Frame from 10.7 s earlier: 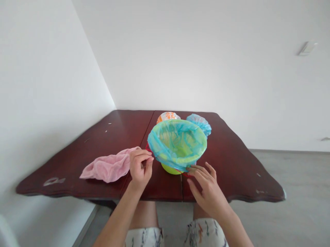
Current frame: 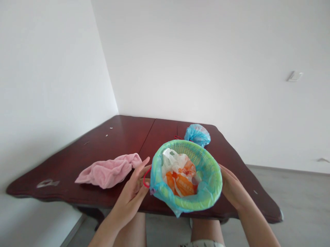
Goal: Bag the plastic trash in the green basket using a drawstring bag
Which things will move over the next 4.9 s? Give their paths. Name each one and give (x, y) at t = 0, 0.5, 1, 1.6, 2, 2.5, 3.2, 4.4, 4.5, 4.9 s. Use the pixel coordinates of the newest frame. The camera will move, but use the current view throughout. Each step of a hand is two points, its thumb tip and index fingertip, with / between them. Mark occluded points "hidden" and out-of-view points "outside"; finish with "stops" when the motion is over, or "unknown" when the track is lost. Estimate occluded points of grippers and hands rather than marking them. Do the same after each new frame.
blue drawstring trash bag: (186, 178) (187, 176) (185, 176) (189, 180) (187, 179) (183, 175) (187, 172) (188, 165) (188, 165) (190, 165)
left hand: (148, 180)/(149, 160) (152, 180)/(157, 165) (143, 170)/(154, 161) (151, 183)/(160, 165) (158, 197)/(167, 195) (165, 203)/(166, 189) (164, 177)/(163, 177) (164, 151)/(163, 144) (162, 146)/(162, 143) (165, 151)/(163, 144)
right hand: (216, 165)/(207, 165) (217, 173)/(214, 165) (214, 166)/(209, 164) (218, 174)/(214, 169) (208, 200)/(211, 192) (211, 203)/(207, 200) (224, 177)/(221, 178) unknown

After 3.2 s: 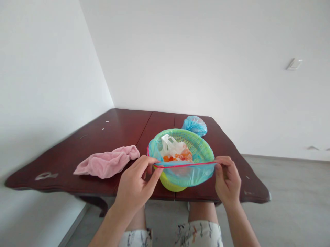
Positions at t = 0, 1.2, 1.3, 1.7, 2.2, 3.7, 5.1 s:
blue drawstring trash bag: (182, 160) (184, 154) (184, 154) (186, 154) (187, 153) (184, 153) (194, 160)
white and orange plastic bag: (175, 152) (175, 152) (175, 152) (175, 152) (175, 152) (175, 152) (174, 162)
left hand: (160, 166)/(159, 166) (160, 142)/(159, 135) (158, 137)/(159, 135) (162, 142)/(160, 135) (156, 130)/(160, 129) (157, 132)/(159, 129) (134, 121)/(152, 136)

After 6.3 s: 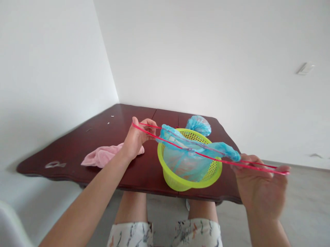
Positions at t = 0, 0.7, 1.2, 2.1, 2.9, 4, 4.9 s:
blue drawstring trash bag: (191, 156) (198, 159) (201, 166) (192, 173) (189, 173) (191, 178) (197, 171)
left hand: (132, 111)/(155, 129) (164, 93)/(185, 105) (230, 153)/(217, 117) (194, 110)/(192, 122) (213, 152)/(194, 144) (202, 131)/(207, 142) (204, 150)/(206, 151)
right hand: (296, 169)/(245, 166) (311, 126)/(257, 133) (230, 125)/(200, 128) (201, 198)/(185, 144) (193, 153)/(185, 158) (200, 149)/(199, 152) (221, 158)/(208, 144)

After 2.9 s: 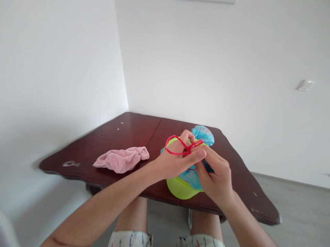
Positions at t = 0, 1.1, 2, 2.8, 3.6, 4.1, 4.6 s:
blue drawstring trash bag: (191, 172) (192, 176) (197, 170) (197, 165) (193, 164) (194, 161) (193, 157)
left hand: (210, 153)/(196, 149) (202, 138)/(207, 148) (203, 152)/(205, 155) (191, 182)/(212, 167) (195, 150)/(191, 165) (191, 170)/(194, 158) (183, 149)/(177, 153)
right hand: (194, 155)/(188, 160) (200, 152)/(199, 154) (216, 159)/(207, 148) (217, 140)/(212, 146) (194, 167)/(191, 150) (193, 155)/(193, 164) (212, 199)/(215, 188)

